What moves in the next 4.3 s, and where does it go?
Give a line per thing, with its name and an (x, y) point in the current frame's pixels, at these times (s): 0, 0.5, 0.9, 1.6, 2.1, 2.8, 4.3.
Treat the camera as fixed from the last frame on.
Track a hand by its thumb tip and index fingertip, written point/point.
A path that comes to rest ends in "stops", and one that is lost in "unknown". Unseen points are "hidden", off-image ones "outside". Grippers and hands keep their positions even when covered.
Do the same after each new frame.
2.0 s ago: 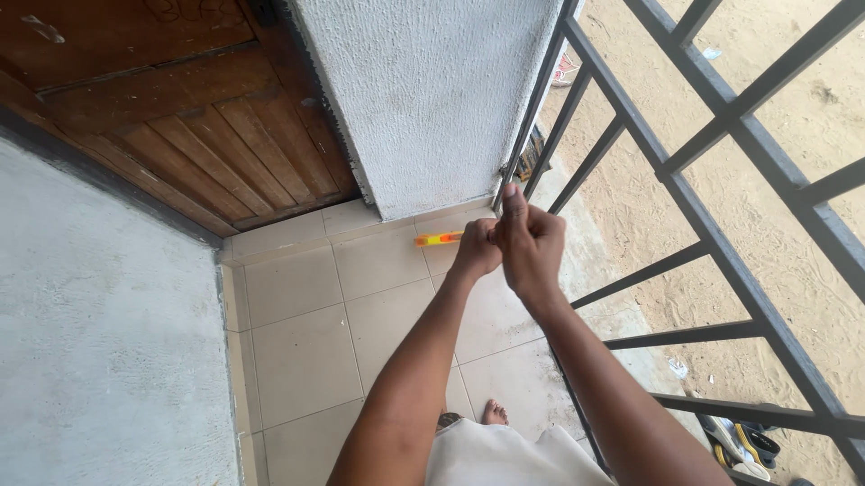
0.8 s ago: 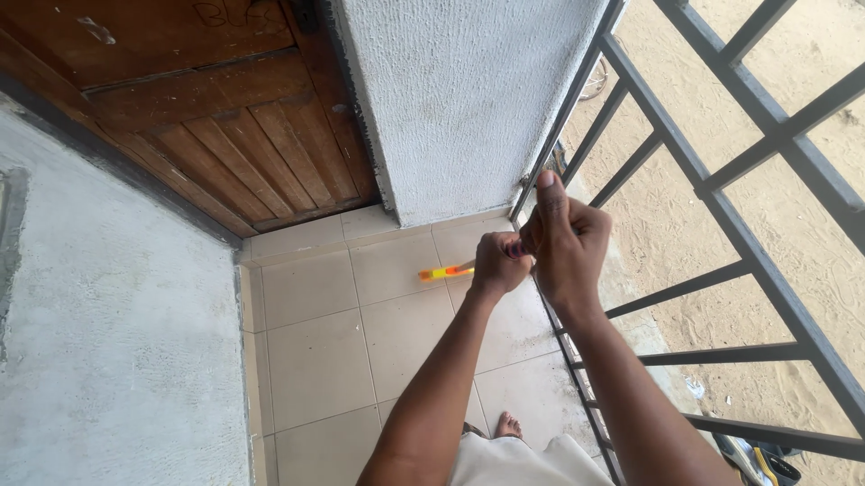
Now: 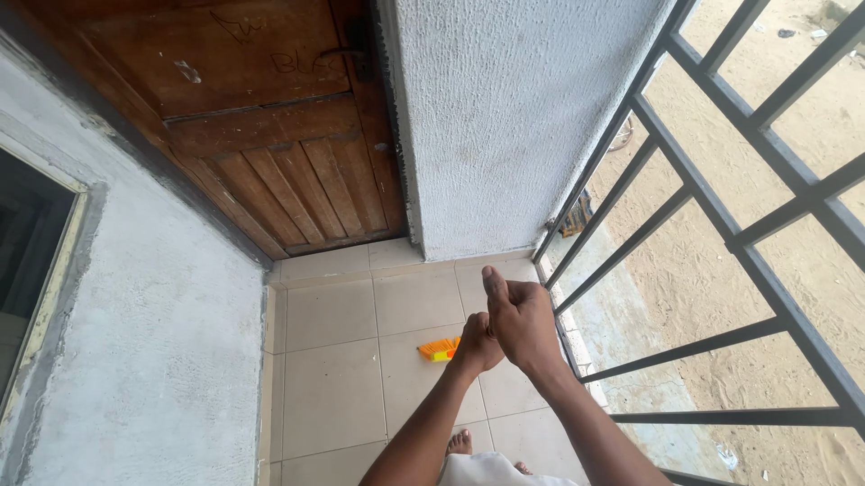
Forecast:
broom with orange and yellow head: (446, 351) (432, 315) (424, 320) (454, 441) (432, 356) (447, 480) outside
left hand: (516, 334)/(499, 343) (510, 309)/(495, 316) (474, 298)/(470, 303) (511, 342)/(498, 356) (478, 328)/(470, 338) (499, 385)/(496, 397) (439, 366)/(432, 382)
right hand: (488, 268)/(496, 322) (501, 276)/(510, 334) (445, 285)/(464, 326) (494, 317)/(510, 378) (476, 387)/(493, 424) (490, 390)/(515, 448) (377, 339)/(406, 412)

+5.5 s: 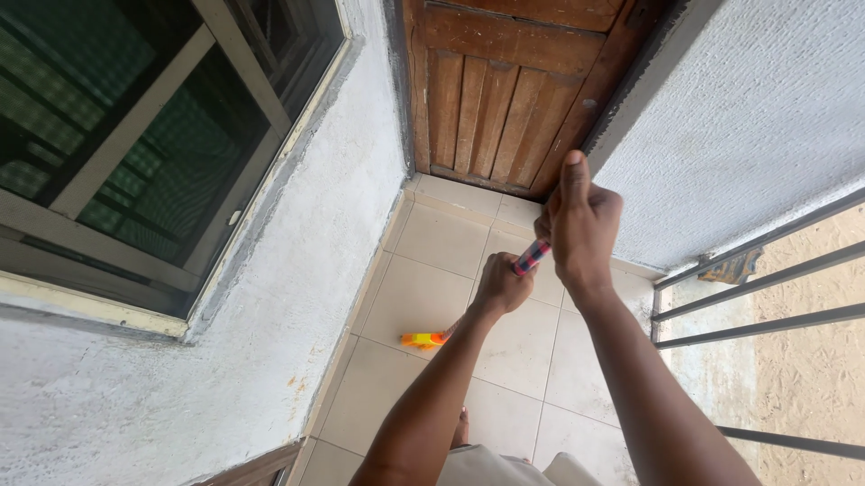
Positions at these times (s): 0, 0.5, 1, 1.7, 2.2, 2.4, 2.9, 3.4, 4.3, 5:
broom with orange and yellow head: (438, 337) (456, 247) (426, 274) (451, 268) (460, 207) (449, 197) (363, 211) (354, 279) (359, 293) (391, 481)
left hand: (535, 263)/(521, 282) (519, 245)/(511, 251) (487, 260)/(476, 270) (531, 250)/(529, 258) (499, 221)/(494, 234) (466, 205)/(472, 218) (397, 206)/(399, 224) (421, 248)/(412, 262) (421, 267)/(413, 274) (465, 369)/(461, 397)
right hand: (575, 159)/(563, 220) (508, 208)/(496, 260) (482, 202)/(479, 254) (562, 184)/(533, 242) (475, 209)/(469, 231) (432, 190)/(432, 213) (359, 186)/(374, 222) (391, 187)/(395, 243) (373, 255)/(395, 300) (488, 407)/(503, 468)

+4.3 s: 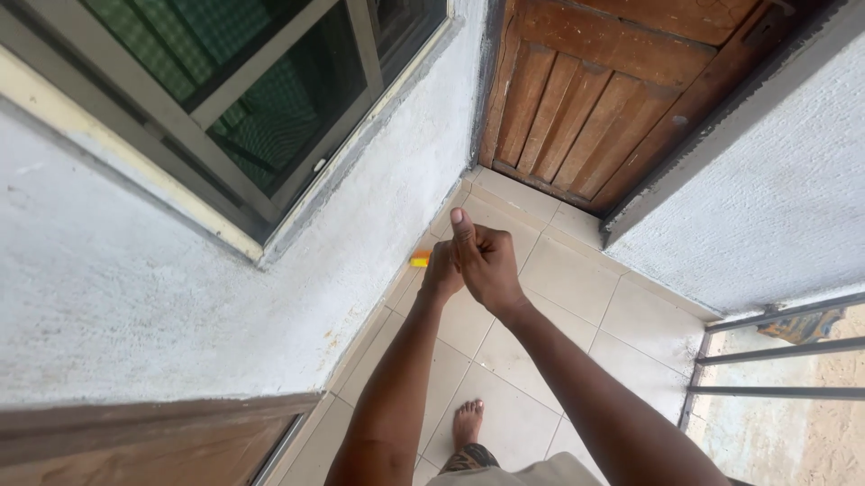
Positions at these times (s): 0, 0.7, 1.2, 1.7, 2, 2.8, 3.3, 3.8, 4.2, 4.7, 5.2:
broom with orange and yellow head: (422, 259) (427, 434) (442, 383) (442, 400) (423, 435) (359, 378) (354, 436) (404, 341) (406, 403) (434, 411) (481, 371)
left hand: (478, 253)/(468, 257) (510, 354)/(500, 380) (518, 354)/(504, 373) (529, 375)/(512, 382) (533, 365)/(520, 373) (446, 356)/(437, 368) (482, 363)/(466, 398) (469, 338)/(462, 345) (494, 362)/(489, 373) (540, 365)/(532, 375) (546, 384)/(523, 389)
right hand: (458, 217)/(465, 266) (555, 372)/(553, 439) (549, 425)/(537, 477) (528, 364)/(522, 428) (544, 358)/(544, 434) (415, 351)/(424, 414) (500, 407)/outside (431, 355)/(434, 401) (503, 329)/(495, 385) (609, 368)/(585, 446) (560, 388)/(552, 444)

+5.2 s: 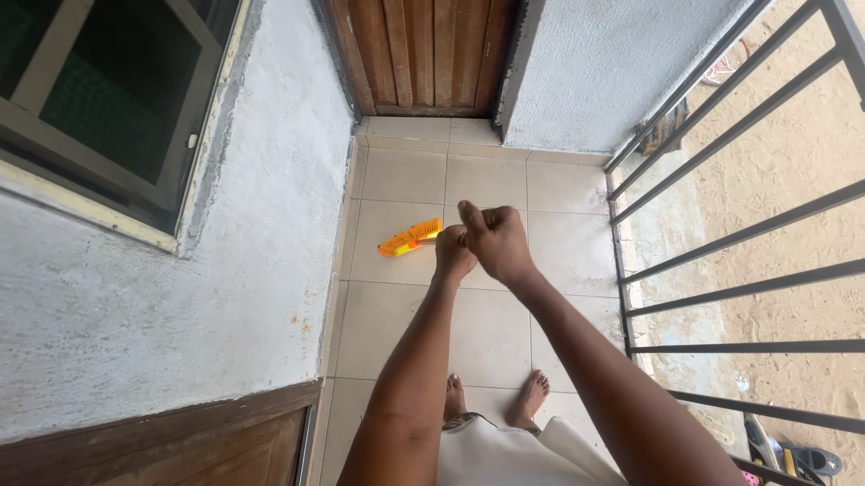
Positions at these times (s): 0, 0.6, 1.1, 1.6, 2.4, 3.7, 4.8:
broom with orange and yellow head: (415, 239) (492, 288) (525, 207) (554, 250) (602, 193) (644, 182) (714, 183)
left hand: (478, 234)/(464, 248) (583, 222)/(563, 242) (566, 216)/(555, 223) (605, 236)/(587, 243) (643, 208)/(627, 215) (685, 202)/(670, 211) (772, 203)/(752, 217)
right hand: (462, 202)/(475, 246) (624, 117)/(636, 177) (585, 187)/(588, 231) (651, 167)/(653, 214) (690, 163)/(682, 213) (746, 153)/(731, 202) outside

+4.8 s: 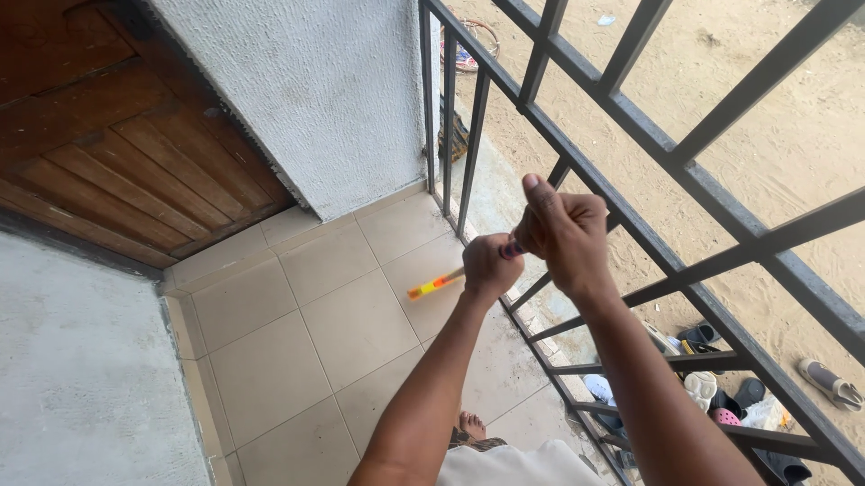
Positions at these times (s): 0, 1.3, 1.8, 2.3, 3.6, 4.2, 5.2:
broom with orange and yellow head: (441, 282) (492, 308) (444, 246) (482, 302) (492, 342) (502, 394) (435, 363)
left hand: (516, 242)/(511, 261) (549, 265)/(535, 277) (508, 236)/(507, 242) (542, 287)/(529, 288) (549, 331)/(544, 330) (581, 350)/(570, 360) (503, 317)/(493, 313)
right hand: (538, 183)/(538, 240) (540, 160)/(533, 214) (510, 183)/(506, 232) (546, 248)/(545, 291) (568, 339)/(563, 380) (597, 318)/(589, 366) (478, 344)/(484, 361)

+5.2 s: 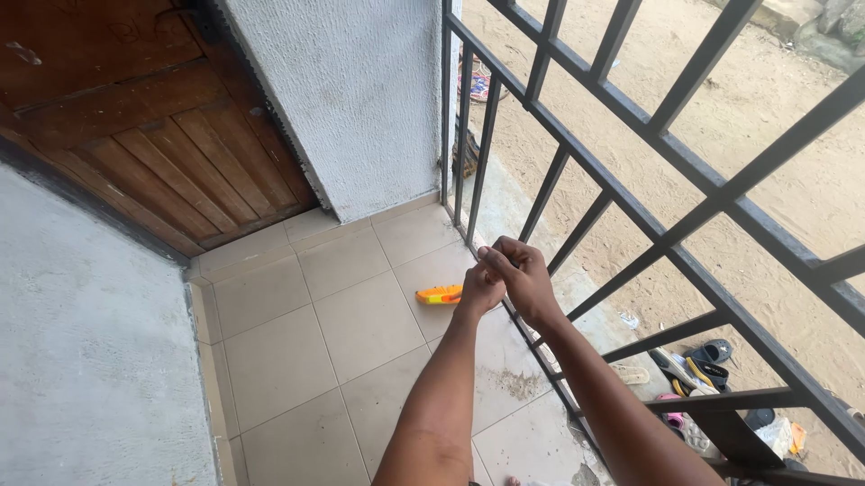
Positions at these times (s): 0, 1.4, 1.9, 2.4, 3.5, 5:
broom with orange and yellow head: (445, 296) (512, 348) (515, 370) (542, 443) (439, 385) (389, 407)
left hand: (507, 271)/(498, 270) (562, 306)/(553, 311) (568, 336)/(556, 341) (602, 325)/(597, 348) (486, 303)/(486, 315) (437, 321)/(430, 346)
right hand: (482, 250)/(487, 269) (572, 290)/(580, 336) (567, 303)/(581, 345) (596, 282)/(615, 332) (458, 257)/(475, 294) (378, 296)/(404, 329)

